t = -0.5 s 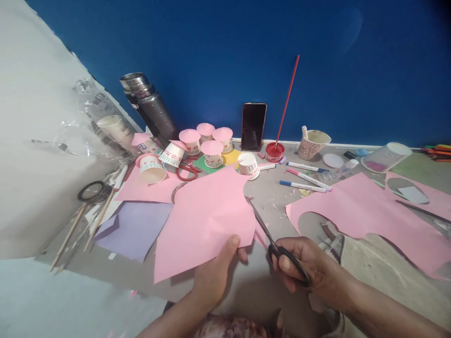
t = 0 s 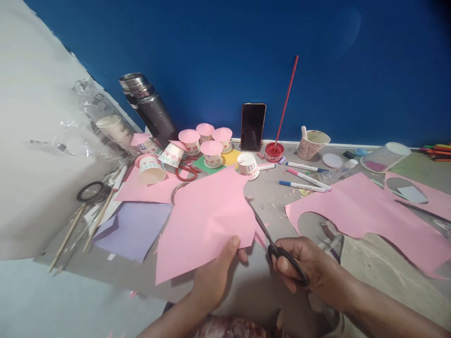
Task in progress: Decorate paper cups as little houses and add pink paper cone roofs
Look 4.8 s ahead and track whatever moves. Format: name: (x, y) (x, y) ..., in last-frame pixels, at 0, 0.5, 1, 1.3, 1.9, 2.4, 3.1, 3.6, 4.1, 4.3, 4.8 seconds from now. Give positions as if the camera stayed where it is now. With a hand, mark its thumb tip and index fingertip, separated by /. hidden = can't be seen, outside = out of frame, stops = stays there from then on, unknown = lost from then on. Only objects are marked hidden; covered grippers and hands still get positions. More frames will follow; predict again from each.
pink paper sheet: (206, 222) (208, 223) (208, 224) (208, 225) (208, 225) (206, 225) (207, 226) (207, 228) (207, 228) (206, 230) (204, 232)
black-handled scissors: (273, 247) (276, 251) (273, 252) (273, 253) (273, 254) (272, 254) (271, 256) (272, 257) (273, 257) stops
left hand: (234, 235)/(240, 262) (228, 248)/(228, 277) (226, 247)/(229, 274) (228, 248)/(228, 276) (228, 249)/(229, 278) (226, 251)/(226, 278) (225, 254)/(222, 280) (224, 256)/(220, 283) (225, 260)/(221, 286) (223, 264)/(219, 288) (224, 266)/(220, 288)
right hand: (273, 259)/(285, 278) (287, 264)/(289, 287) (281, 270)/(287, 285) (280, 268)/(288, 285) (279, 270)/(289, 284) (279, 273)/(289, 285) (275, 276)/(289, 288) (271, 275)/(291, 288) (270, 279)/(293, 288) (271, 282)/(296, 288) (270, 284)/(293, 290)

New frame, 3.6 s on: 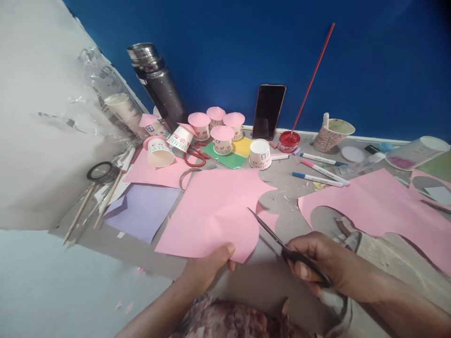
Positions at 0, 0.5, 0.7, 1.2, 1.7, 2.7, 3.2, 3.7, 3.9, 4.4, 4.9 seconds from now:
pink paper sheet: (215, 214) (215, 214) (214, 216) (212, 217) (212, 218) (210, 219) (210, 221) (222, 221) (226, 221) stops
black-handled scissors: (285, 247) (286, 248) (286, 249) (284, 251) (284, 252) (284, 255) (284, 256) (285, 259) stops
left hand: (232, 242)/(227, 268) (233, 247)/(228, 271) (231, 250)/(227, 273) (233, 252)/(227, 273) (233, 256)/(224, 280) (232, 262)/(227, 274) (231, 265)/(225, 279) unknown
right hand: (287, 266)/(303, 280) (284, 270)/(306, 280) (284, 272)/(308, 280) (282, 274)/(304, 282) (281, 277)/(305, 283) (283, 280)/(304, 286) (283, 285)/(307, 285) (290, 286)/(309, 290) (294, 287)/(310, 293) (291, 288)/(310, 293) (299, 289)/(310, 296)

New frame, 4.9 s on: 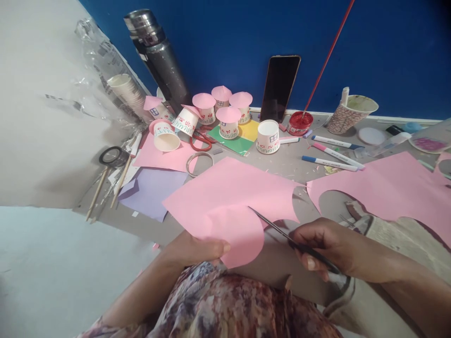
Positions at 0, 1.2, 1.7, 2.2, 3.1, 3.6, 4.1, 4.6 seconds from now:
pink paper sheet: (232, 204) (236, 210) (238, 208) (238, 196) (236, 171) (306, 179) (283, 178) (285, 175)
black-handled scissors: (291, 240) (293, 245) (293, 245) (295, 239) (319, 225) (340, 243) (337, 229) (340, 228)
left hand: (228, 247)/(213, 261) (225, 257)/(208, 260) (225, 257)/(210, 260) unknown
right hand: (304, 264)/(314, 271) (319, 270)/(314, 276) (315, 270)/(314, 280) (302, 265)/(313, 272) (359, 253)/(328, 260) (381, 288)/(359, 270) (368, 262)/(364, 258) (389, 271)/(360, 259)

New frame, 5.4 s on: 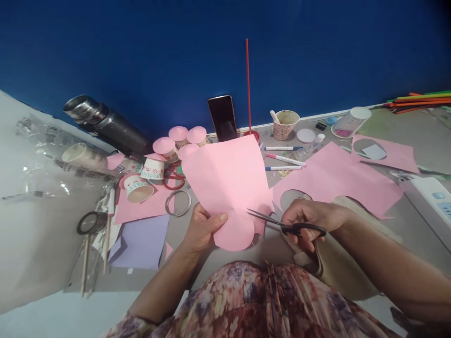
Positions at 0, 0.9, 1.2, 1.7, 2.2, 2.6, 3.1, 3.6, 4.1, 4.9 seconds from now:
pink paper sheet: (231, 188) (231, 190) (233, 189) (233, 191) (237, 194) (235, 197) (236, 200) (236, 203) (236, 207) (235, 208)
black-handled scissors: (283, 225) (277, 225) (277, 225) (277, 227) stops
left hand: (229, 215)/(224, 205) (228, 214)/(226, 205) (227, 214)/(225, 206) (227, 215)/(224, 205) (228, 217)/(225, 206) (228, 217)/(223, 205) (230, 219)/(227, 208) (231, 219)/(229, 210) (234, 222)/(230, 212) (232, 223)/(228, 215)
right hand: (304, 239)/(295, 245) (287, 241)/(290, 242) (287, 240)/(290, 243) (287, 244)/(292, 244) (286, 245)/(292, 244) (284, 245)/(292, 244) stops

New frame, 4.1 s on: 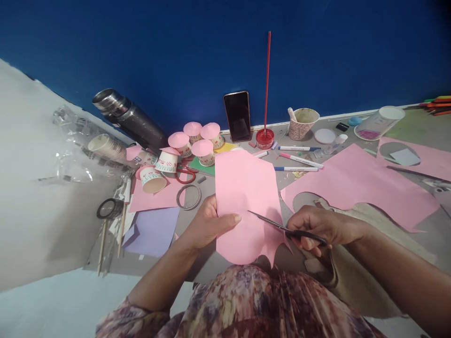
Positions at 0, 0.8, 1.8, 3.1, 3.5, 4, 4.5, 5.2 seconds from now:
pink paper sheet: (248, 204) (247, 205) (250, 207) (255, 214) (255, 215) (261, 216) stops
left hand: (246, 218)/(242, 209) (244, 220)/(240, 211) (245, 224)/(242, 212) (251, 230)/(250, 217) (249, 231)/(250, 216) (251, 230)/(261, 212) stops

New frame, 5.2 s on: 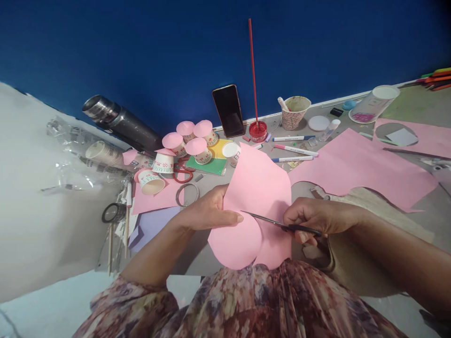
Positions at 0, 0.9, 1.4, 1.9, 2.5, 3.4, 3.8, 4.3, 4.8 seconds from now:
pink paper sheet: (254, 207) (254, 180) (256, 176) (257, 179) (259, 181) stops
black-handled scissors: (283, 225) (277, 206) (277, 203) (277, 204) (277, 204) (277, 205) (277, 206) (275, 208) (278, 207)
left hand: (244, 221)/(254, 205) (230, 201)/(226, 191) (236, 183)/(235, 178) (235, 184)/(235, 181) (234, 188)/(234, 184) (235, 190)/(234, 187) (235, 192)/(233, 189) (234, 188)/(230, 194) (235, 183)/(229, 191)
right hand: (291, 244)/(303, 240) (279, 226)/(289, 224) (283, 220)/(289, 224) (282, 220)/(289, 224) (281, 222)/(289, 226) (283, 221)/(289, 227) (281, 224)/(290, 227) (281, 226)/(287, 228) (285, 221)/(291, 228)

